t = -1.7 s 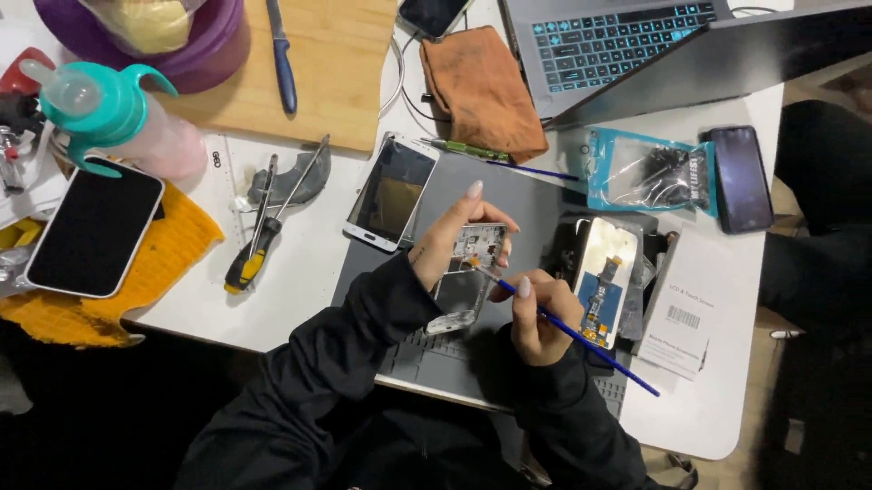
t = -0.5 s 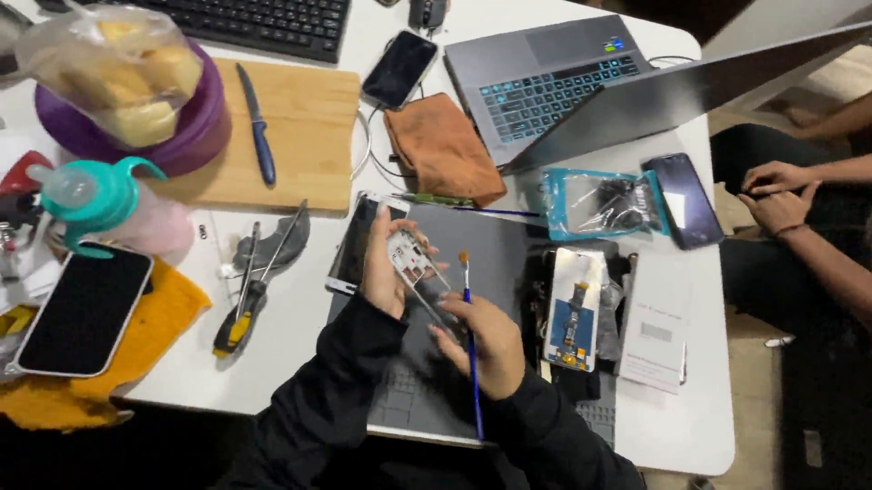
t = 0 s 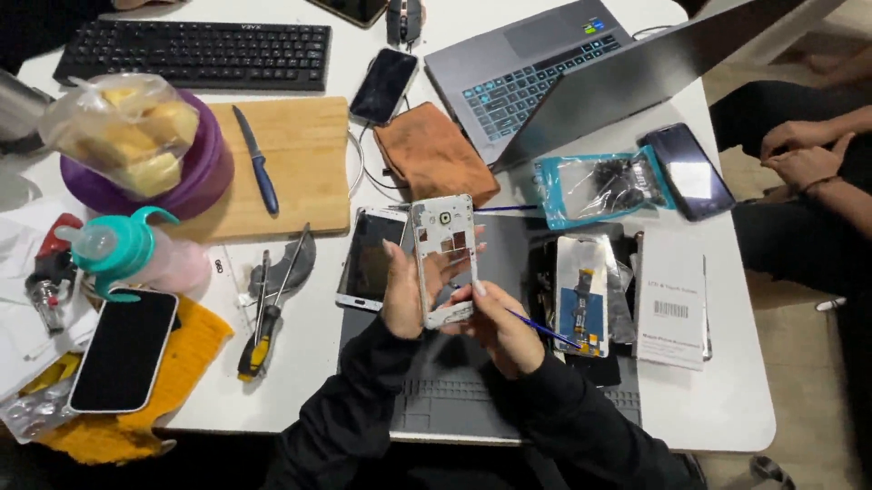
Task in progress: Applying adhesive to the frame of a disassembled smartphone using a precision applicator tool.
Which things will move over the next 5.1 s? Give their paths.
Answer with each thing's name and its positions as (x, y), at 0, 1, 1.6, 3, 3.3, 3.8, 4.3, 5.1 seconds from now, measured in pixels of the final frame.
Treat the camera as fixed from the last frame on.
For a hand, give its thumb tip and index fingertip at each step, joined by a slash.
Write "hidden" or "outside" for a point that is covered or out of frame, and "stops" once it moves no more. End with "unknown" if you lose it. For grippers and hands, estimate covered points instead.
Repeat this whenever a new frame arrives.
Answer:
white smartphone frame: (446, 260) (436, 333) (450, 300) (469, 288) (461, 296) (462, 303) stops
blue-handled brush: (531, 323) (485, 334) (535, 312) (552, 355) (547, 357) (534, 376) (525, 371) (535, 372)
left hand: (383, 244)/(463, 222) (408, 240)/(454, 251) (399, 244)/(476, 243) (448, 310)/(488, 259) (420, 288)/(481, 259) (417, 268)/(481, 256) (416, 258)/(482, 253) (425, 259)/(489, 260)
right hand: (476, 284)/(455, 297) (447, 312)/(460, 314) (529, 279)/(516, 257) (508, 332)/(508, 333) (501, 335)/(499, 332) (488, 346)/(484, 349) (482, 339)/(480, 341) (494, 344)/(488, 336)

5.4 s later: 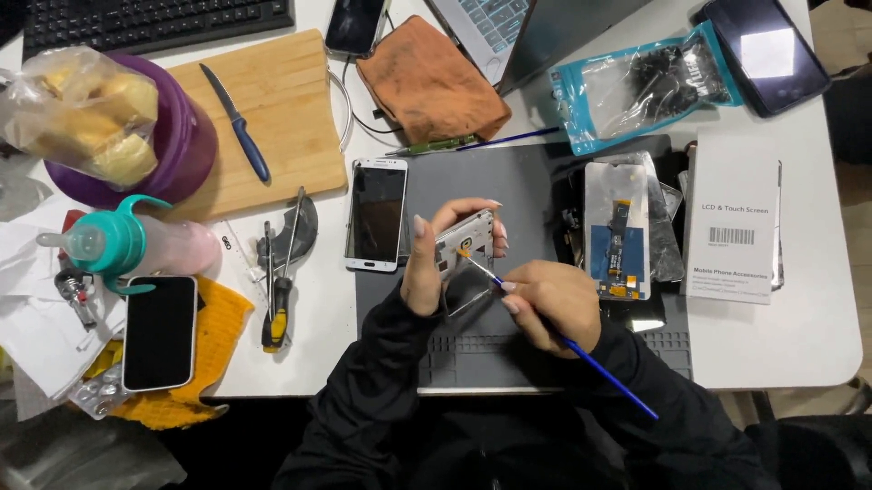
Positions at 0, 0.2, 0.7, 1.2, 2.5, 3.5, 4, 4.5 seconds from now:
blue-handled brush: (557, 333) (555, 322) (554, 315) (572, 320) (584, 330) (554, 330) stops
left hand: (414, 218)/(496, 206) (411, 217)/(494, 207) (410, 216)/(495, 207) (401, 210)/(494, 205) (394, 209)/(489, 202) (417, 217)/(494, 207) (402, 211)/(483, 201) (395, 208)/(477, 194)
right hand: (503, 297)/(501, 297) (503, 284)/(505, 282) (502, 284)/(505, 278) (518, 270)/(512, 287) (549, 290)/(519, 290) (521, 299)/(503, 289) (514, 289)/(504, 298) (511, 286)/(500, 300)

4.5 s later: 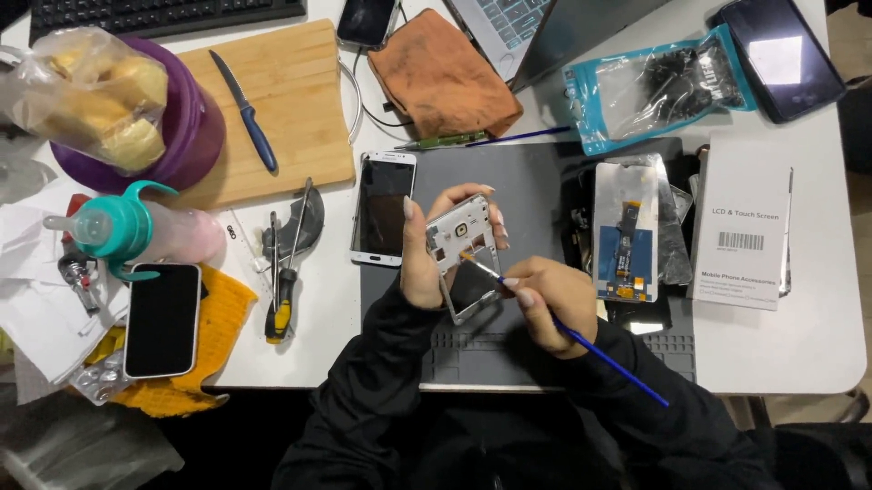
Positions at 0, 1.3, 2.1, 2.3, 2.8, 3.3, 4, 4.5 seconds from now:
white smartphone frame: (465, 257) (452, 247) (461, 253) (460, 254) (446, 247) (431, 239) (428, 240) (422, 238)
blue-handled brush: (564, 328) (545, 340) (564, 308) (564, 312) (556, 312) (564, 306) (559, 309) (585, 310)
left hand: (405, 202)/(487, 190) (377, 194)/(465, 174) (397, 190)/(478, 182) (400, 193)/(479, 183) (376, 187)/(459, 175) (350, 180)/(432, 164) (348, 178)/(433, 164) (340, 176)/(425, 161)
right hand: (521, 284)/(509, 298) (472, 313)/(489, 322) (476, 298)/(478, 292) (477, 302)/(476, 295) (473, 307)/(480, 312) (477, 306)/(486, 318) (474, 303)/(481, 310) (493, 297)/(497, 312)

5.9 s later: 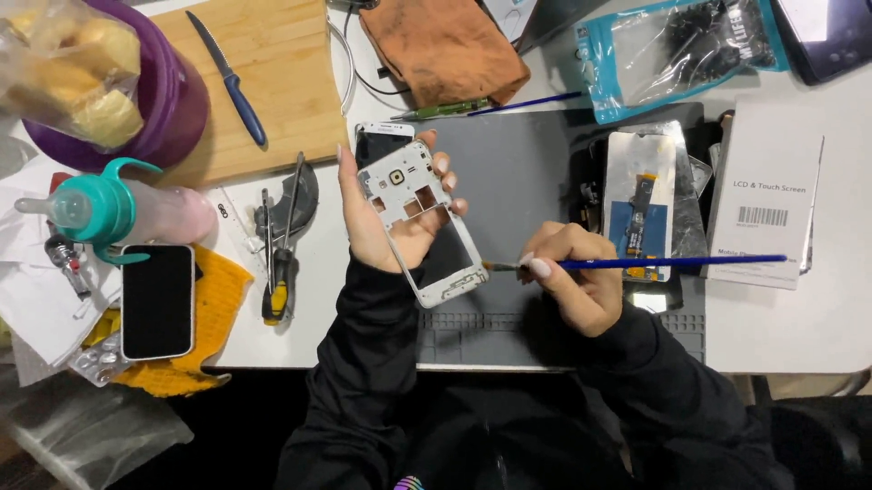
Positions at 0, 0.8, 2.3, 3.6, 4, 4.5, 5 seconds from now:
white smartphone frame: (422, 223) (444, 251) (463, 265) (467, 260) (466, 256) stops
blue-handled brush: (634, 261) (635, 249) (636, 270) (581, 318) (571, 318) (563, 331) (559, 322)
left hand: (342, 147)/(432, 134) (392, 146)/(491, 177) (441, 162)/(524, 209) (451, 169)/(517, 198) (444, 165)/(514, 189) (437, 164)/(511, 184) (439, 163)/(510, 182)
right hand: (530, 258)/(524, 270) (536, 266)/(532, 269) (533, 262)/(533, 269) (502, 288)/(499, 286) (500, 286)/(498, 276) (496, 301)/(492, 283) (490, 286)/(490, 274)

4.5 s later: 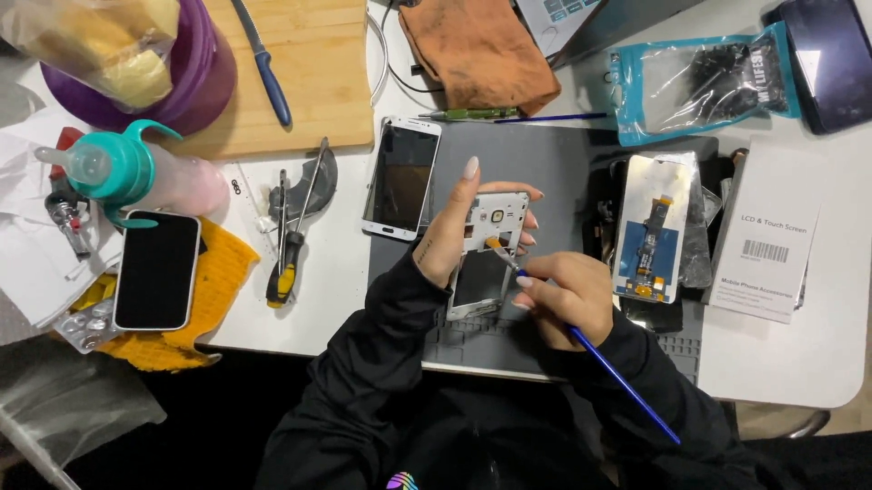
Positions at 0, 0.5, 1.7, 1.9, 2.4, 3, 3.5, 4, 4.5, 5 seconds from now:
blue-handled brush: (583, 340) (579, 332) (609, 314) (601, 312) (610, 308) (596, 309) (579, 325) (559, 327) (572, 327) (583, 323)
left hand: (475, 164)/(540, 194) (477, 163)/(539, 191) (470, 159)/(536, 188) (470, 161)/(533, 189) (470, 161)/(535, 190) (448, 154)/(522, 172) (433, 154)/(514, 163) (434, 155)/(515, 164) (454, 160)/(527, 169) (480, 177)/(542, 188)
right hand: (519, 304)/(516, 287) (513, 289)/(514, 278) (542, 260)/(541, 260) (530, 262)/(529, 262) (537, 265)/(534, 262) (528, 267)/(528, 263) (515, 279)/(520, 271) (496, 291)/(499, 288) (495, 294)/(500, 296) (516, 289)/(515, 284)

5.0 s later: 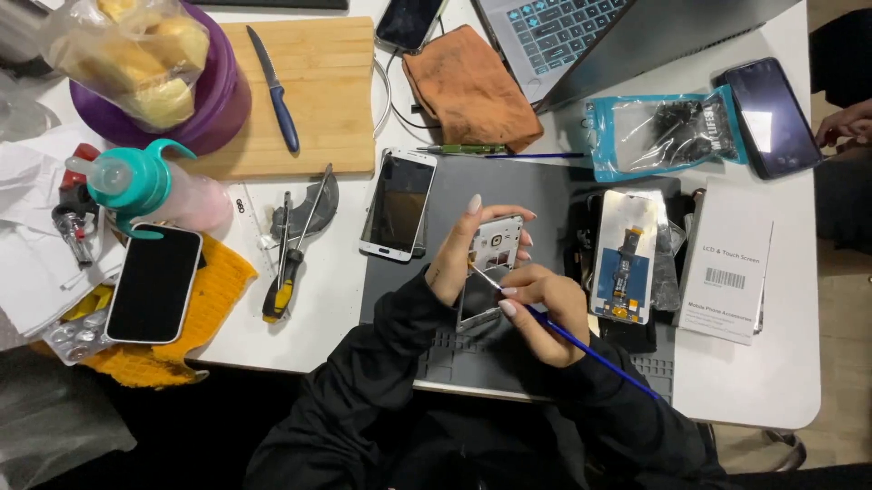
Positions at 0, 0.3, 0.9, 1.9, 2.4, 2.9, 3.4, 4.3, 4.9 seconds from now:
white smartphone frame: (488, 271) (488, 273) (492, 281) (473, 260) (474, 259) (472, 259) (471, 261) (473, 205) (415, 178)
blue-handled brush: (567, 333) (569, 328) (570, 329) (606, 304) (628, 297) (620, 316) (625, 287) (535, 225) (546, 224)
left hand: (474, 200)/(528, 214) (475, 202)/(530, 215) (480, 206)/(537, 226) (436, 174)/(511, 193) (436, 174)/(514, 193) (435, 173)/(510, 192) (438, 175)/(507, 191) (525, 231)/(466, 170) (441, 202)/(383, 173)
right hand: (506, 302)/(505, 298) (509, 300)/(508, 296) (520, 297)/(518, 291) (609, 264)/(540, 253) (602, 256)/(550, 283) (600, 270)/(552, 274) (599, 258)/(551, 294) (501, 261)/(505, 245) (519, 249)/(510, 253)

